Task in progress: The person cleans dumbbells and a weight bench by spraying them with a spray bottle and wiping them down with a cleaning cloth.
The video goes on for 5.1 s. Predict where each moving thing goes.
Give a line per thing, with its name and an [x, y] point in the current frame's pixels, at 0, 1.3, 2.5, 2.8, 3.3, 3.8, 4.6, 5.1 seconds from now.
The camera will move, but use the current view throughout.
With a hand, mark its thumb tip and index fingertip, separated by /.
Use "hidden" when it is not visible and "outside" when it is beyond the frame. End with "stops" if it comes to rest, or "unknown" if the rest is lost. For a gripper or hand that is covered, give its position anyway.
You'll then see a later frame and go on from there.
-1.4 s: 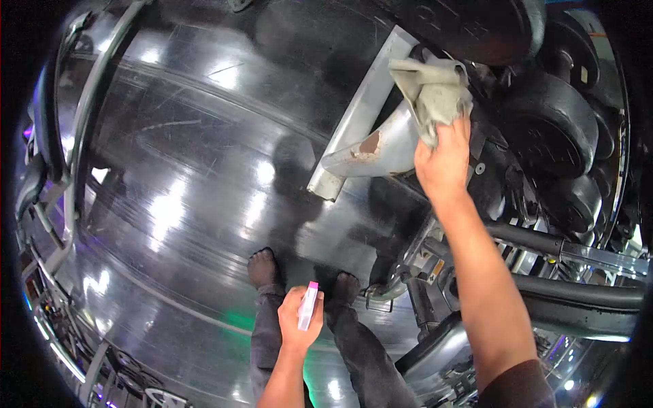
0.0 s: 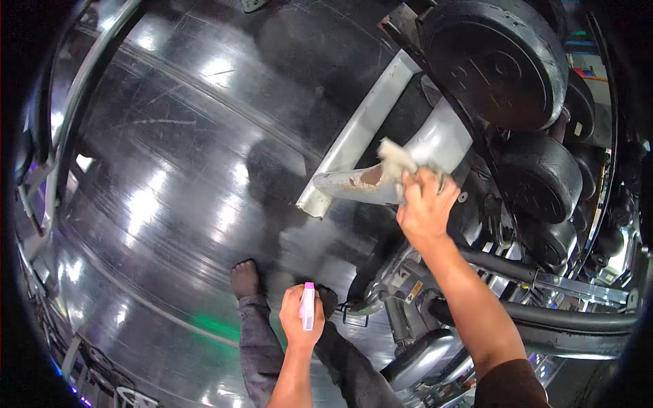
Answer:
beige cleaning cloth: [400, 163] [419, 164] [334, 185] [321, 179] [338, 164] [321, 226] [303, 181] [339, 215]
clear spray bottle with pink nozzle: [308, 307] [323, 307] [300, 305] [287, 304] [284, 304] [288, 311] [281, 304] [292, 305]
left hand: [313, 293]/[310, 290] [332, 296]/[330, 294] [307, 297]/[302, 292] [293, 296]/[286, 286] [290, 298]/[282, 287] [297, 305]/[288, 295] [289, 298]/[280, 285] [300, 300]/[291, 288]
right hand: [405, 189]/[404, 174] [417, 195]/[429, 170] [332, 207]/[324, 191] [307, 195]/[309, 185] [319, 189]/[323, 182] [328, 244]/[326, 237] [303, 209]/[291, 193] [353, 204]/[353, 201]

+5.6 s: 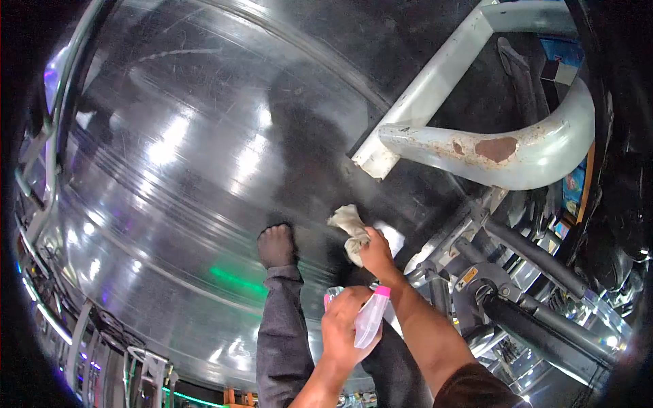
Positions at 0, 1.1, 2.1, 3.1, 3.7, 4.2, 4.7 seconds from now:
beige cleaning cloth: [351, 230] [377, 367] [476, 356] [464, 260] [446, 292] [478, 247] [438, 286]
clear spray bottle with pink nozzle: [367, 317] [335, 367] outside [394, 364] [383, 370] [383, 369] [381, 365]
left hand: [372, 310]/[372, 295] [347, 359]/[344, 360] [407, 405]/[407, 406] [400, 354]/[397, 354] [390, 359]/[386, 360] [391, 356]/[387, 358] [388, 353]/[384, 354]
right hand: [358, 239]/[364, 230] [376, 374]/[377, 356] [471, 360]/[475, 359] [465, 275]/[469, 262] [456, 295]/[454, 292] [470, 265]/[475, 258] [448, 293]/[451, 289]

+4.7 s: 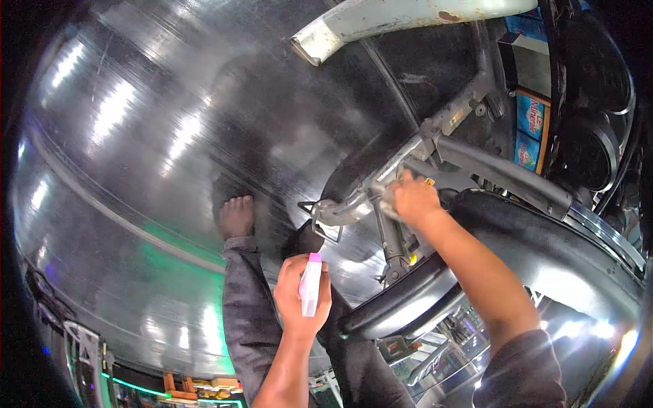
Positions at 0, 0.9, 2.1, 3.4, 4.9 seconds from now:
beige cleaning cloth: [388, 197] [381, 268] [359, 192] [430, 257] [460, 287]
clear spray bottle with pink nozzle: [310, 286] [306, 277] [308, 279] [326, 287] [388, 389]
left hand: [322, 267]/[315, 263] [320, 262]/[311, 258] [320, 260]/[313, 254] [343, 269]/[337, 266] [391, 383]/[393, 382]
right hand: [401, 204]/[405, 203] [378, 251]/[377, 248] [369, 191]/[370, 191] [456, 244]/[435, 236] [462, 293]/[464, 287]

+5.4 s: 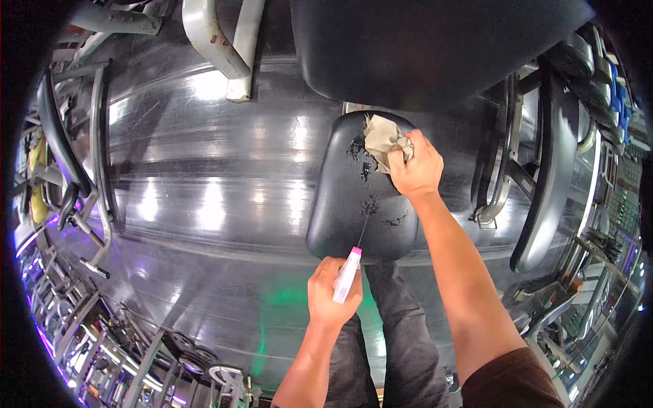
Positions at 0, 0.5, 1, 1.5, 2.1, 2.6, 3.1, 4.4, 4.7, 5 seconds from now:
beige cleaning cloth: [385, 141] [383, 140] [387, 140] [475, 223] [456, 245] [472, 147] [415, 131] [354, 276] [345, 154] [332, 254]
clear spray bottle with pink nozzle: [347, 275] [323, 285] [370, 284] [406, 239] [382, 301] [349, 326] [305, 267] [304, 256] stops
left hand: [354, 266]/[349, 267] [331, 274]/[327, 278] [379, 268]/[374, 281] [418, 224]/[411, 232] [394, 287]/[391, 297] [346, 308]/[337, 309] [322, 250]/[306, 253] [326, 246]/[301, 250] stops
right hand: [394, 146]/[405, 140] [395, 146]/[405, 138] [401, 143]/[406, 139] [486, 213]/[483, 218] [466, 234]/[463, 232] [489, 141]/[477, 138] [429, 133]/[427, 111] [363, 293]/[356, 286] [359, 157]/[356, 137] [343, 265]/[329, 257]

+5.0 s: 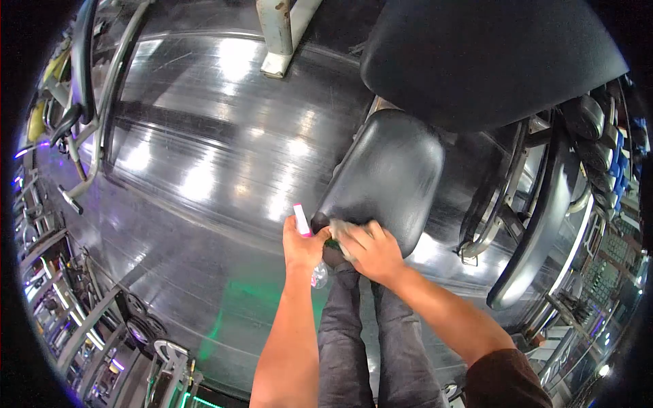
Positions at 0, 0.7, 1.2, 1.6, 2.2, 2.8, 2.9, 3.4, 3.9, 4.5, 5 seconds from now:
beige cleaning cloth: [344, 235] [308, 248] [320, 195] [419, 141] [420, 243] [388, 258] [419, 218] [402, 258] [450, 155] [439, 120] [383, 136]
clear spray bottle with pink nozzle: [306, 233] [274, 278] [275, 283] [317, 260] [320, 247] [322, 248] [322, 248] [323, 247] [321, 254] [318, 248] [319, 246]
left hand: [337, 230]/[306, 223] [290, 265]/[278, 263] [282, 268]/[274, 265] [339, 249]/[323, 249] [336, 232]/[320, 234] [337, 231]/[316, 236] [337, 233]/[317, 235] [341, 232]/[318, 237] [333, 232]/[314, 235] [341, 231]/[316, 235] [342, 230]/[318, 232]
right hand: [352, 249]/[341, 237] [318, 263]/[314, 256] [331, 223]/[337, 221] [415, 172]/[419, 156] [431, 255]/[430, 240] [403, 282]/[396, 268] [425, 231]/[428, 210] [408, 277]/[409, 264] [435, 171]/[451, 157] [427, 137]/[425, 118] [386, 168]/[375, 157]

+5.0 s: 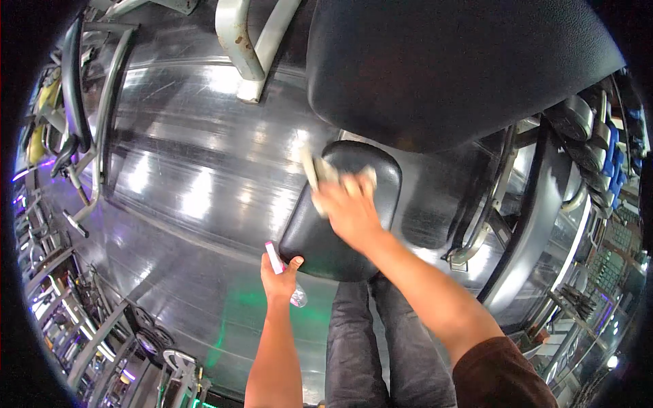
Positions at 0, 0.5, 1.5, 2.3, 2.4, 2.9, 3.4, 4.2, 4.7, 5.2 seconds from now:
beige cleaning cloth: [324, 175] [390, 168] [430, 202] [404, 142] [407, 152] [410, 135] [412, 189] [391, 167] [378, 222] [389, 208]
clear spray bottle with pink nozzle: [283, 271] [283, 275] [408, 275] [394, 266] [381, 270] [387, 269] [393, 267] [384, 269] [370, 272] [375, 273]
left hand: [302, 257]/[282, 259] [302, 257]/[281, 259] [405, 265]/[402, 257] [394, 265]/[382, 259] [384, 274]/[372, 267] [387, 269]/[378, 265] [390, 267]/[382, 259] [380, 272]/[376, 267] [363, 271]/[363, 269] [368, 268]/[364, 268]
right hand: [328, 206]/[318, 196] [394, 184]/[399, 167] [425, 218]/[425, 204] [391, 151]/[392, 140] [394, 162]/[392, 151] [398, 144]/[401, 135] [418, 190]/[408, 178] [382, 181]/[383, 168] [385, 235]/[375, 219] [390, 222]/[380, 213]

